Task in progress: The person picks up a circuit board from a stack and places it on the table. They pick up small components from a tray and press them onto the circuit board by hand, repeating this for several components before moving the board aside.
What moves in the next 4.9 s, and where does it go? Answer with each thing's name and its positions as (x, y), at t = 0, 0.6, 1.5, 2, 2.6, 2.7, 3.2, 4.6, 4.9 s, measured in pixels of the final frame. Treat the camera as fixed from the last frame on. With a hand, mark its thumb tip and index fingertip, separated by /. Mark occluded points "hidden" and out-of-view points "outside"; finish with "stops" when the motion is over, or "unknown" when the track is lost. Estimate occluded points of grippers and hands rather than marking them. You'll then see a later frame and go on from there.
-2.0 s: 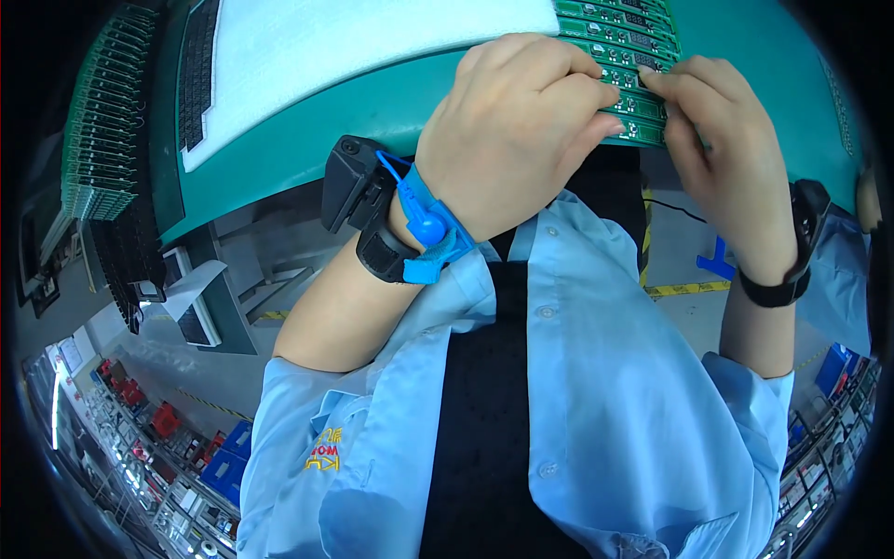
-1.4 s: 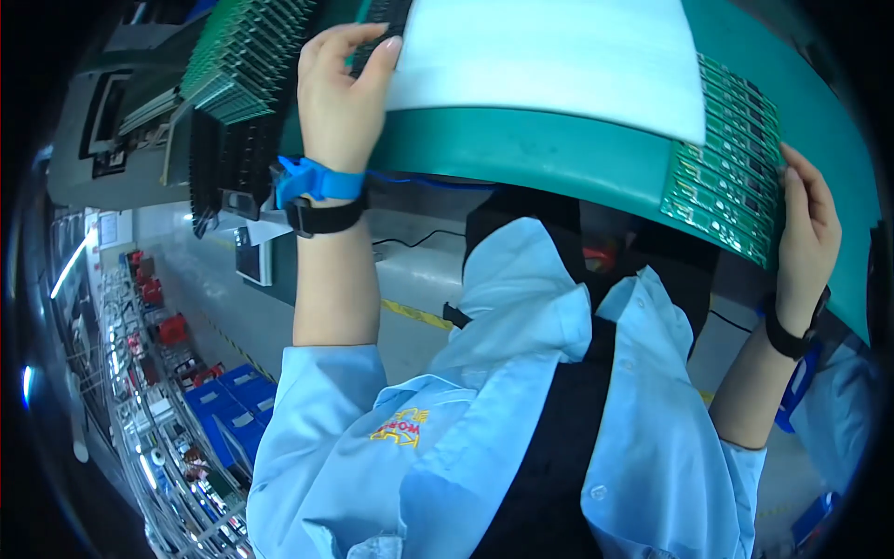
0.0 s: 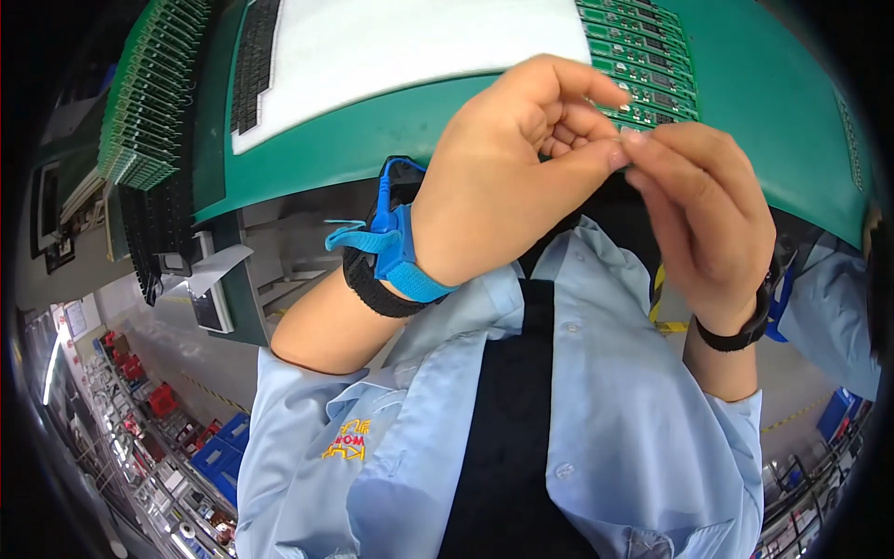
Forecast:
green circuit board panel: (636, 70) (637, 96) (634, 98) (632, 101) (632, 98) (630, 96) (626, 72) stops
small black component: (623, 131) (693, 127) (672, 139) (672, 139) (670, 140) (670, 140) hidden hidden hidden
small black component: hidden hidden hidden hidden hidden hidden hidden (602, 131) (640, 174)
left hand: (617, 150)/(621, 116) (595, 150)/(611, 130) (596, 164)/(600, 150) (596, 165)/(600, 150) (598, 170)/(605, 153) (592, 169)/(601, 149) (294, 62)/(281, 41) (580, 136)/(577, 127) (609, 184)/(613, 172)
right hand: (639, 172)/(631, 138) (694, 150)/(699, 128) (675, 153)/(677, 138) (676, 152)/(678, 140) (685, 159)/(676, 142) (692, 155)/(680, 131) (722, 92)/(711, 68) (631, 167)/(620, 128) (644, 189)/(637, 155)

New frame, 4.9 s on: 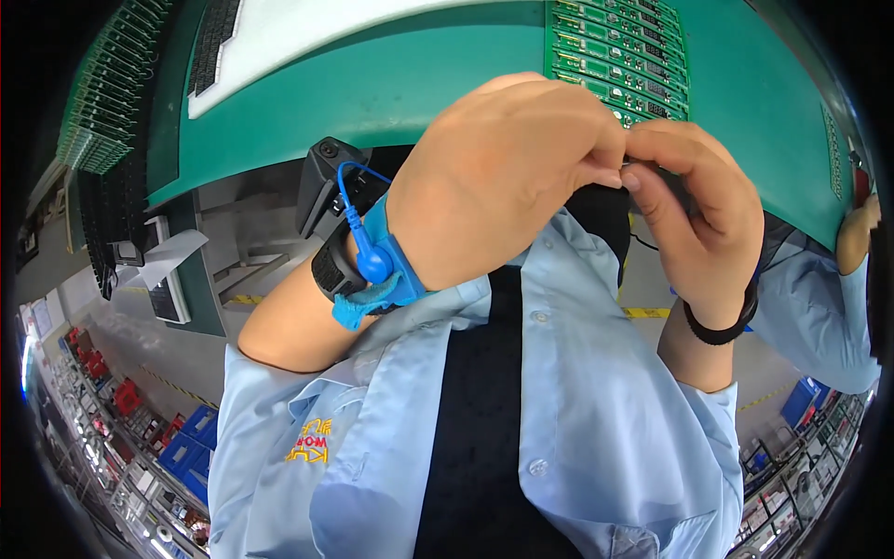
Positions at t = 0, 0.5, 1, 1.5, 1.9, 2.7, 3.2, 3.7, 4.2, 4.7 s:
green circuit board panel: (619, 63) (621, 80) (619, 82) (617, 84) (616, 87) (616, 90) (623, 92) (622, 91) (626, 89) (627, 79)
small black component: (624, 162) (668, 139) (655, 152) (657, 151) (651, 159) (656, 150) (655, 153) (653, 152) (657, 152) (650, 165)
left hand: (591, 170)/(598, 158) (579, 152)/(586, 126) unknown
right hand: (626, 178)/(622, 143) (675, 154)/(681, 131) (659, 162)/(662, 145) (656, 166)/(662, 147) (655, 169)/(656, 151) (661, 165)/(662, 149) (661, 167)/(660, 149) (657, 167)/(660, 152) (673, 181)/(664, 157) (687, 201)/(668, 197)

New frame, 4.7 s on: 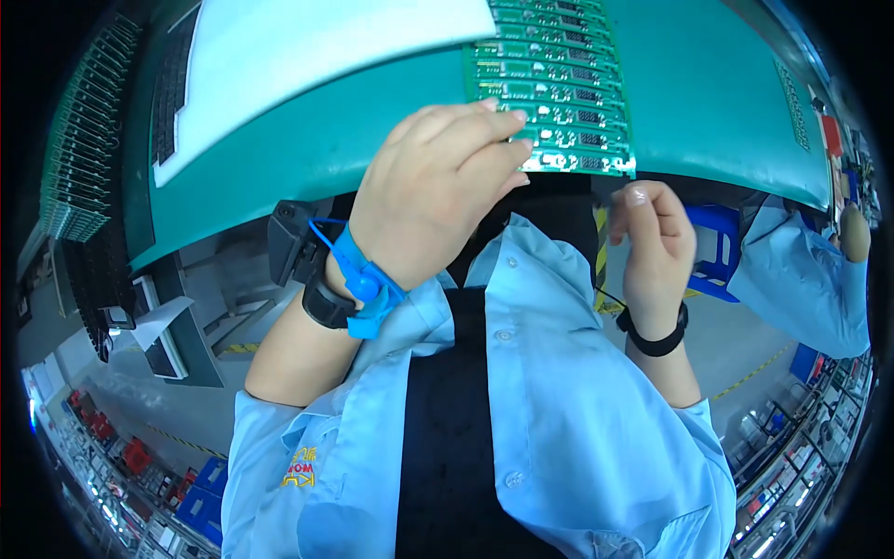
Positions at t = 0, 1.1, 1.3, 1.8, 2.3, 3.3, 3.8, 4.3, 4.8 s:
green circuit board panel: (553, 81) (765, 102) (763, 98) (761, 89) (778, 94) (798, 105) stops
right hand: (636, 192)/(617, 192) (795, 154)/(785, 154) (798, 147)/(783, 146) (799, 148)/(785, 146) (770, 111)/(792, 133) (598, 51)/(606, 18) (578, 56)/(575, 37) (568, 61)/(567, 54) (575, 58)/(575, 54)

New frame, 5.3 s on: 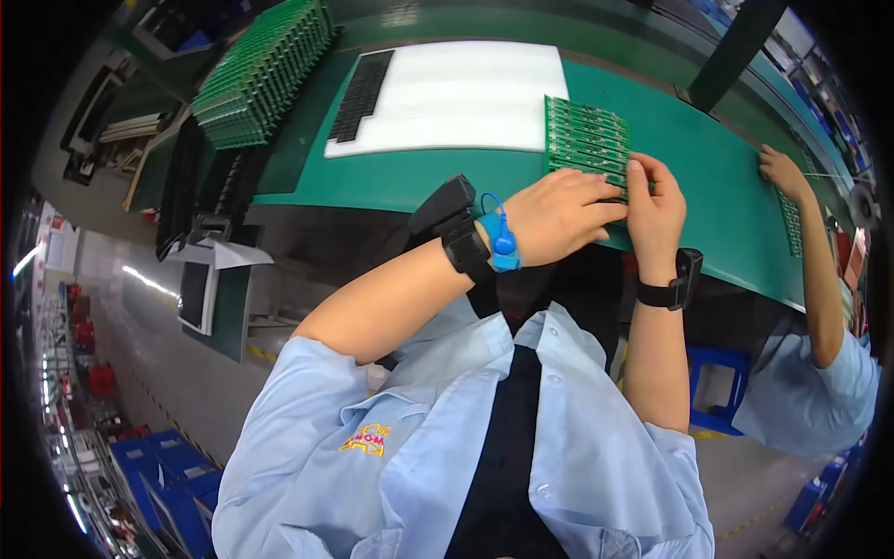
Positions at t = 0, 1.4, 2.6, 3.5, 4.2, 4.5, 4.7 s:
green circuit board panel: (587, 151) (653, 176) (647, 168) (619, 174) (610, 164) (601, 168) (599, 169)
left hand: (595, 228)/(619, 210) (476, 196)/(496, 168) (477, 197)/(496, 167) unknown
right hand: (639, 164)/(635, 157) (678, 217)/(684, 189) (638, 207)/(651, 191) (662, 184)/(668, 160) (591, 222)/(608, 187) (598, 231)/(605, 190) (604, 228)/(606, 189)

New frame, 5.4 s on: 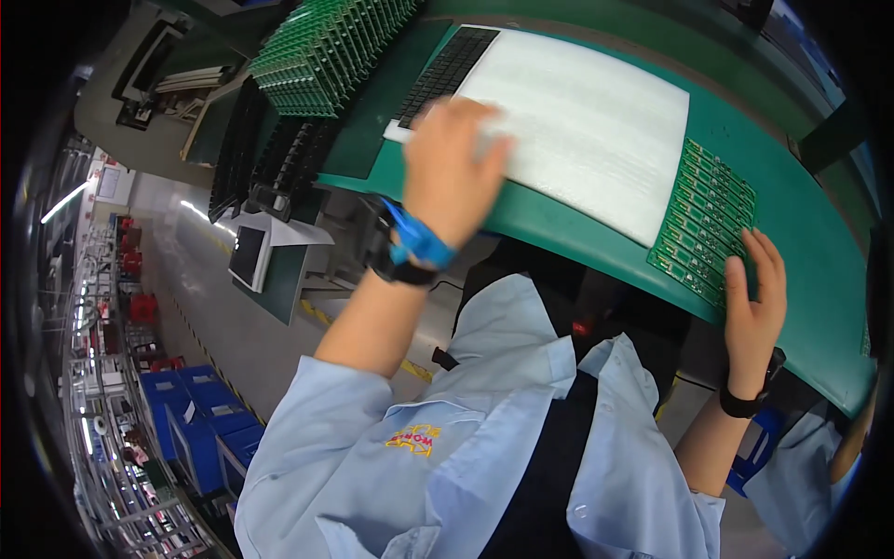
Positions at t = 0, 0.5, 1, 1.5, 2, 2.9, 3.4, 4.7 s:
green circuit board panel: (705, 224) (705, 224) (705, 224) (705, 224) (705, 224) (705, 224) (706, 226) (701, 260)
small black component: hidden hidden (398, 134) (470, 150) (594, 193) (739, 366) hidden (732, 204)
left hand: (503, 149)/(487, 115) (415, 128)/(397, 122) (413, 121)/(404, 115) (412, 122)/(409, 116) (573, 197)/(588, 180) (695, 314)/(724, 285) (675, 293)/(701, 263) (669, 342)/(696, 283)

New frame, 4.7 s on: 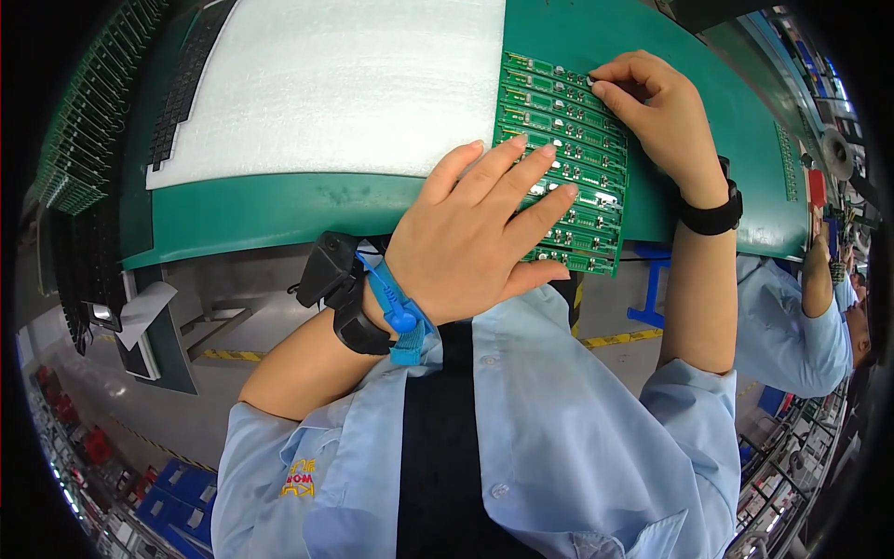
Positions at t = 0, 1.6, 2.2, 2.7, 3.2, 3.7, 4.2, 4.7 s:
green circuit board panel: (566, 161) hidden (567, 154) (543, 161) stops
small black component: hidden hidden hidden hidden hidden (440, 150) (577, 190) (554, 158)
right hand: (601, 87)/(599, 78) (600, 86)/(600, 79) (632, 90)/(622, 59) (600, 137)/(600, 108) (594, 138)/(594, 111) (592, 183)/(579, 141) (584, 207)/(588, 165) (576, 200)/(565, 174)

